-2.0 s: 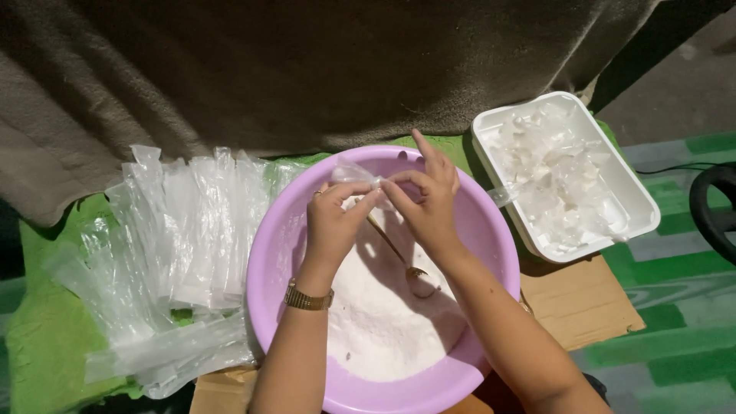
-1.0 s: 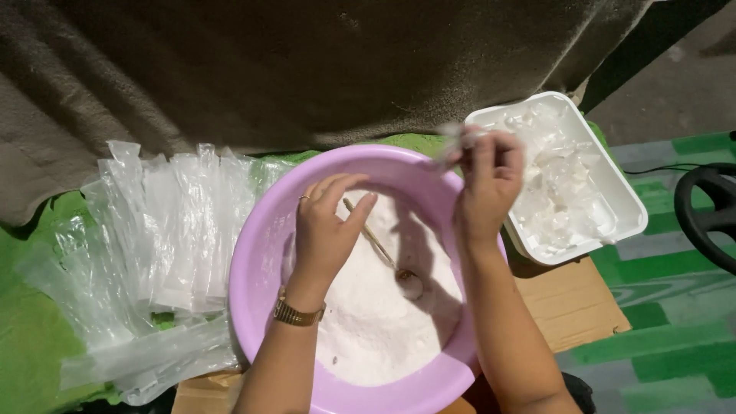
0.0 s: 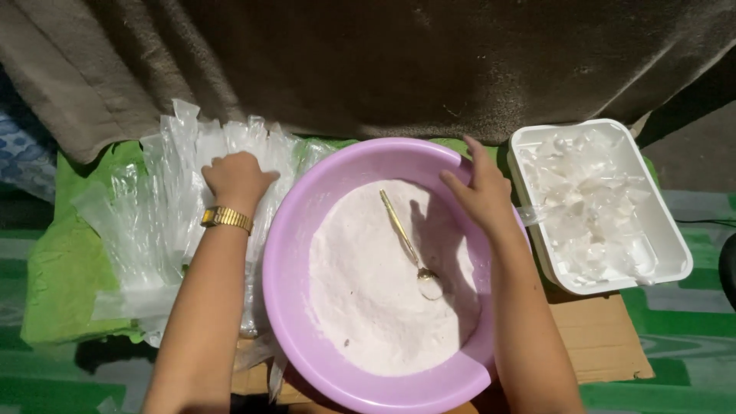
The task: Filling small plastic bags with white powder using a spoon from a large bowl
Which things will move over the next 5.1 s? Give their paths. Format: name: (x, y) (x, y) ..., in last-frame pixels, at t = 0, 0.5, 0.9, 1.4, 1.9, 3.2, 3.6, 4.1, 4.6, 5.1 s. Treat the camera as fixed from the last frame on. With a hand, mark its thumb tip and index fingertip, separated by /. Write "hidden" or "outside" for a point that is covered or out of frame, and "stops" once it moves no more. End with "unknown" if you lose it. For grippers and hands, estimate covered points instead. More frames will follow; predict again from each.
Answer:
gold metal spoon: (406, 241) (406, 241) (406, 241) (391, 213) (409, 196) (495, 168) (500, 166) (490, 167) (501, 167) (409, 206)
small clear plastic bag: hidden (276, 124) (414, 169) (389, 184) (376, 188) (373, 204) (382, 200) (391, 200) (390, 200) (363, 218)
left hand: (275, 176)/(251, 172) (291, 119)/(291, 118) (401, 191)/(402, 156) (390, 192)/(388, 180) (379, 169)/(379, 174) (377, 177)/(369, 199) (385, 183)/(379, 201) (396, 181)/(393, 198) (411, 221)/(403, 191) (392, 181)/(386, 198)
right hand: (439, 173)/(464, 137) (453, 159)/(468, 133) (435, 165)/(426, 174) (397, 221)/(398, 221) (425, 170)/(413, 173) (564, 143)/(553, 140) (562, 144)/(551, 143) (546, 142)/(534, 141) (594, 159)/(560, 158) (416, 170)/(409, 178)

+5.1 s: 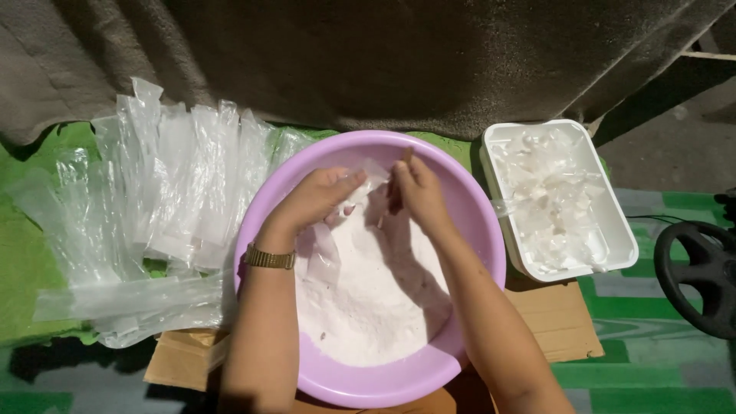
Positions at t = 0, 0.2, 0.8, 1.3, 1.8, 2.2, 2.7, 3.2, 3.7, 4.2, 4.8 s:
gold metal spoon: (391, 198) (404, 196) (460, 165) (459, 166) (459, 165) (448, 165) (399, 249) stops
small clear plastic bag: (343, 210) (340, 213) (353, 217) (355, 217) (356, 217) (365, 208) (350, 184) (393, 201) (397, 179) (377, 187) (372, 209)
left hand: (373, 173)/(366, 191) (371, 170)/(363, 197) (381, 182)/(366, 215) (382, 179)/(375, 220) (381, 173)/(378, 216) (386, 158)/(401, 188) (350, 137)/(379, 139) (395, 206)/(416, 160) (392, 190)/(392, 215) (375, 200)/(375, 202) (377, 165)/(378, 172)
right hand: (395, 163)/(388, 172) (430, 154)/(423, 160) (525, 136)/(510, 140) (531, 136)/(515, 139) (531, 135)/(516, 139) (528, 160)/(497, 156) (413, 167)/(410, 162) (406, 195)/(406, 198) (453, 158)/(497, 120) (427, 164)/(429, 185) (356, 236)/(353, 226)

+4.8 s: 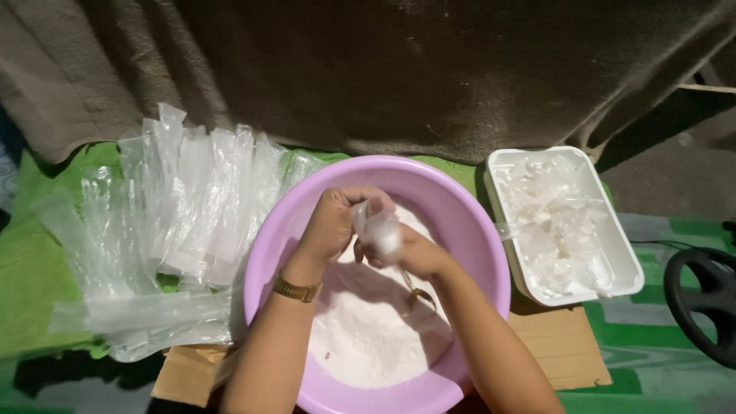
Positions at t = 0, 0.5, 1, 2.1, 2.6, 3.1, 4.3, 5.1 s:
small clear plastic bag: (379, 230) (389, 223) (377, 210) (391, 208) (384, 199) (392, 208) (492, 183) hidden
left hand: (385, 189)/(385, 195) (392, 199)/(388, 197) (391, 199)/(398, 202) (410, 208)/(408, 212) (393, 198)/(395, 197) (399, 207)/(399, 206) (249, 153)/(243, 151) (258, 147)/(249, 150)
right hand: (363, 256)/(361, 246) (390, 204)/(391, 197) (375, 220)/(389, 210) (393, 209)/(398, 202) (391, 202)/(400, 202) (399, 206)/(403, 204) (516, 179)/(519, 180) (528, 169)/(533, 160)

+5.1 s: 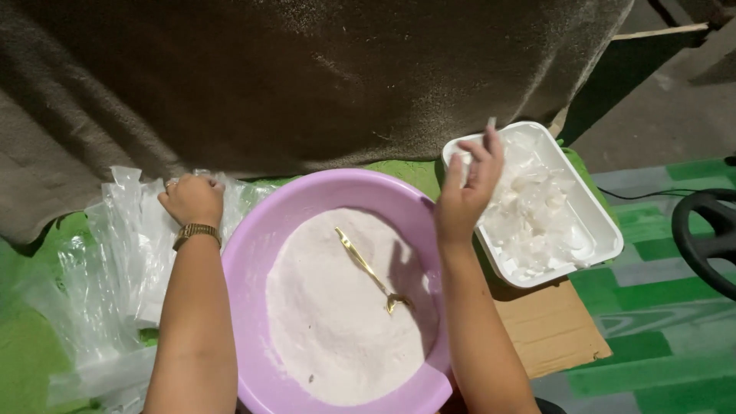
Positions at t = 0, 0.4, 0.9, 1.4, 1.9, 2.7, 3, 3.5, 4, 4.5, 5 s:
gold metal spoon: (368, 270) (368, 270) (368, 270) (368, 270) (364, 266) (353, 230) (409, 182) (433, 173) (435, 175) (438, 175) (414, 186)
small clear plastic bag: hidden (219, 151) (297, 246) (300, 237) (308, 232) (296, 209) (309, 215) (329, 223) (324, 227) (314, 225) (326, 244)
left hand: (216, 184)/(209, 189) (223, 131)/(219, 130) (337, 207)/(336, 196) (312, 196)/(321, 223) (324, 210)/(321, 198) (312, 208)/(309, 199) (326, 232)/(322, 210) (338, 235)/(338, 215) (339, 235)/(342, 217) (330, 218)/(329, 245) (339, 230)/(340, 251)
right hand: (454, 154)/(455, 145) (393, 174)/(395, 162) (346, 213)/(346, 214) (347, 245)/(357, 242) (346, 253)/(343, 244) (368, 184)/(369, 187) (444, 151)/(443, 155) (473, 148)/(467, 153) (475, 148)/(467, 155) (484, 151)/(477, 156) (451, 153)/(447, 159)

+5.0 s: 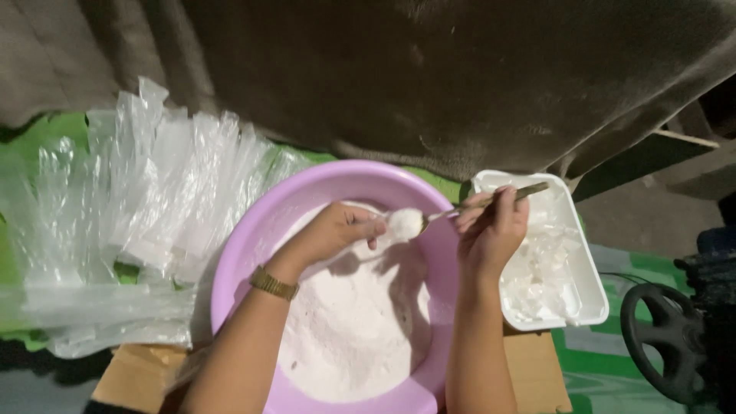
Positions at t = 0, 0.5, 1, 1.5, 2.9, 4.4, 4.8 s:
gold metal spoon: (466, 208) (470, 209) (469, 215) (480, 233) (488, 208) (384, 265) (384, 265)
small clear plastic bag: (370, 239) (356, 258) (352, 265) (352, 264) (365, 234) (399, 242) (417, 219)
left hand: (391, 229)/(380, 250) (389, 228)/(394, 238) (385, 229)/(392, 235) (390, 230)/(401, 237) (390, 213)/(395, 215) (400, 239)/(411, 220) (410, 252)/(404, 262)
right hand: (513, 188)/(504, 193) (518, 195)/(512, 196) (504, 200)/(498, 199) (514, 230)/(511, 229) (537, 199)/(525, 199) (429, 219)/(434, 220) (470, 191)/(464, 197)

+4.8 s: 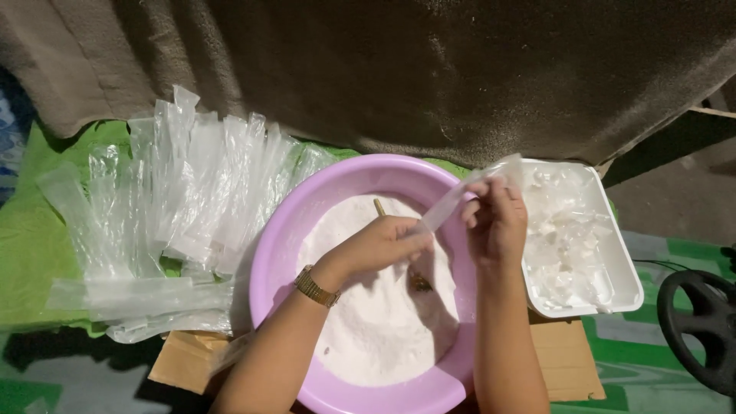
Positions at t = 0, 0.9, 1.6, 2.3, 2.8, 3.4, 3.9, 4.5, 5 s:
small clear plastic bag: (443, 210) (407, 252) (397, 212) (405, 195) (396, 195) (427, 205) hidden hidden hidden
left hand: (437, 242)/(431, 252) (417, 241)/(413, 239) (405, 200)/(411, 199) (420, 203)/(418, 208) (413, 206)/(412, 206) (420, 221)/(419, 213) (423, 229)/(421, 209) (398, 186)/(385, 150) (420, 210)/(424, 190)
right hand: (495, 181)/(489, 187) (385, 249)/(386, 253) (392, 218)/(405, 204) (417, 205)/(423, 201) (415, 205)/(418, 204) (446, 198)/(445, 202) (557, 190)/(603, 183) (438, 201)/(458, 161) (475, 233)/(471, 179)

